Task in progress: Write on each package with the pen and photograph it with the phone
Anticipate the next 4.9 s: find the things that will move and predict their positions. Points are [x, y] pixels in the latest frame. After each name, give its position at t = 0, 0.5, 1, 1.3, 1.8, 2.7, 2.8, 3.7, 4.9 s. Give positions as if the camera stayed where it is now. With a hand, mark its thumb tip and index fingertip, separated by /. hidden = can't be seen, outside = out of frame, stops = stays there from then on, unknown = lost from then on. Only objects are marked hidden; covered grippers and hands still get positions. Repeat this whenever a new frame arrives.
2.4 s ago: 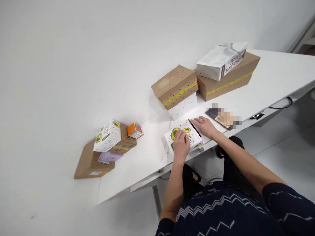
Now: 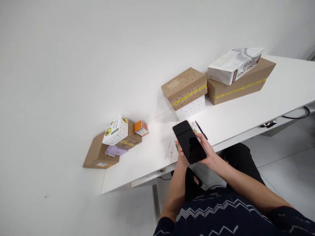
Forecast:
smartphone with patterned case: [190, 142] [190, 142] [202, 137] [222, 124] [229, 122] stops
small white avocado-print box: [181, 143] [181, 143] [181, 143] [181, 143] [177, 139] [158, 119] stops
brown dotted box with yellow tape: [185, 88] [185, 88] [185, 88] [185, 88] [185, 88] [185, 88] [185, 88] [184, 88] [178, 138]
right hand: [193, 134]/[180, 136] [193, 134]/[180, 135] [204, 130]/[191, 131] [217, 127]/[220, 119] [217, 123]/[221, 118] [212, 131]/[211, 132] [212, 131]/[211, 131] [213, 130]/[210, 133] [202, 147]/[198, 138]

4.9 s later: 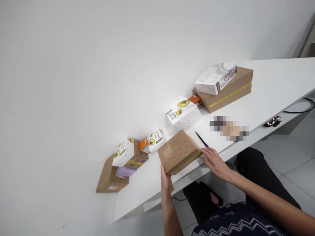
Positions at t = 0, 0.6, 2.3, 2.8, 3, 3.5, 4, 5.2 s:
black pen: [202, 140] [205, 139] [216, 133] [215, 139] [218, 142] [213, 138] [219, 139] [191, 123]
brown dotted box with yellow tape: [179, 152] [181, 150] [185, 144] [185, 143] [188, 146] [186, 145] [187, 145] [182, 147]
left hand: [160, 165]/[165, 160] [159, 165]/[161, 160] [168, 160]/[165, 155] [179, 164]/[171, 161] [180, 168]/[174, 165] [175, 160]/[173, 155] [178, 165]/[174, 162] [189, 140]/[190, 138]
right hand: [204, 158]/[199, 150] [209, 143]/[206, 139] [210, 134]/[208, 133] [209, 144]/[209, 142] [213, 147]/[212, 145] [209, 141]/[208, 141] [215, 142]/[213, 140] [186, 124]/[185, 127]

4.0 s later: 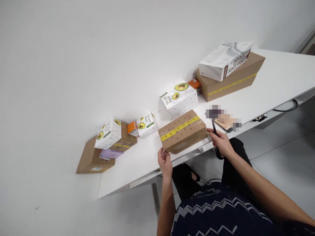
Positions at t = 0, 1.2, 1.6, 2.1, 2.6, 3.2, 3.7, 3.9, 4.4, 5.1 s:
smartphone with patterned case: [223, 120] [223, 120] [223, 120] [223, 120] [223, 120] [223, 120] [223, 120] [223, 120] [222, 119] [196, 133]
black pen: [215, 128] [193, 109] [192, 110] [190, 112] [190, 111] [214, 105] [208, 125] [206, 133] stops
left hand: [169, 151]/[165, 148] [185, 127]/[186, 125] [185, 127]/[187, 125] [185, 127]/[187, 125] [185, 127]/[187, 125] [185, 127]/[187, 125] [186, 127]/[187, 126] [186, 127]/[187, 126] [186, 127]/[187, 126] [185, 129]/[188, 129]
right hand: [210, 132]/[207, 129] [185, 110]/[183, 112] [184, 114]/[186, 117] [184, 114]/[187, 118] [184, 114]/[187, 117] [204, 101]/[201, 102] [205, 126]/[198, 123] [209, 122]/[202, 116] [216, 121]/[221, 112] [202, 124]/[185, 132]

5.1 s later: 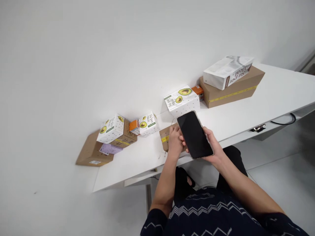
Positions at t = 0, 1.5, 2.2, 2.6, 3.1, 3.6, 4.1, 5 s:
smartphone with patterned case: [195, 134] [191, 134] [218, 129] [225, 125] [219, 125] stops
black pen: [203, 135] [203, 135] [203, 135] [203, 135] [203, 135] [203, 135] [203, 135] [212, 105]
brown dotted box with yellow tape: [177, 136] [177, 136] [177, 136] [177, 136] [178, 138] [139, 123] [141, 120] [141, 120]
left hand: [185, 131]/[188, 131] [184, 131]/[187, 132] [185, 129]/[188, 129] [187, 130]/[186, 128] [173, 152]/[173, 132] [129, 129]/[132, 129] unknown
right hand: [201, 127]/[185, 133] [197, 128]/[183, 130] [225, 123]/[209, 121] [222, 127]/[227, 120] [215, 129]/[219, 121] [211, 130]/[213, 123] [211, 132]/[211, 128] [208, 107]/[206, 108]

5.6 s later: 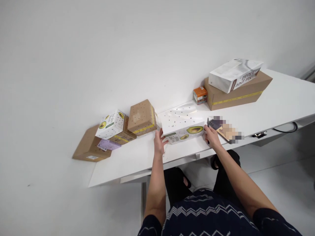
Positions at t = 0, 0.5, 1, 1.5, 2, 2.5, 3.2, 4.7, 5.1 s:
black pen: [207, 126] [209, 129] [209, 128] [209, 128] [207, 129] [204, 111] [190, 114] [188, 116] [218, 109]
large white avocado-print box: [183, 125] [184, 126] [185, 130] [185, 130] [186, 133] [186, 134] [192, 135] stops
left hand: [158, 130]/[163, 128] [166, 137]/[167, 130] [172, 151]/[171, 144] [166, 140]/[166, 134] [170, 144]/[164, 138] [198, 139]/[194, 130] [193, 134]/[193, 130] [191, 133]/[191, 129] [191, 133]/[190, 130]
right hand: [204, 125]/[204, 130] [203, 127]/[203, 130] [202, 129]/[202, 129] [204, 126]/[204, 132] [209, 126]/[205, 130] [212, 104]/[206, 101] [182, 113]/[183, 116] [183, 120]/[183, 121] [206, 102]/[205, 102]

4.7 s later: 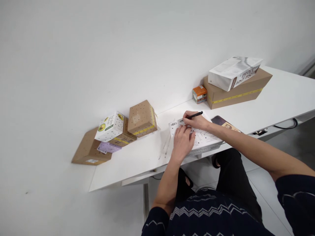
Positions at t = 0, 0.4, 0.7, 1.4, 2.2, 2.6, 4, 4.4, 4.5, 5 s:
smartphone with patterned case: [226, 127] [226, 127] [226, 127] [232, 128] [227, 131] [218, 136] [187, 135] [188, 135] [189, 135] [242, 121]
black pen: [192, 116] [220, 106] [212, 119] hidden hidden hidden hidden hidden hidden hidden
left hand: [193, 133]/[192, 129] [193, 133]/[192, 129] [192, 133]/[191, 129] [191, 133]/[190, 129] [191, 133]/[190, 129] [190, 135]/[191, 131] [185, 143]/[187, 132] [185, 144]/[186, 136] [185, 143]/[186, 135] [188, 137]/[188, 130]
right hand: [184, 120]/[185, 121] [207, 101]/[205, 100] [209, 122]/[205, 117] [225, 120]/[224, 114] unknown

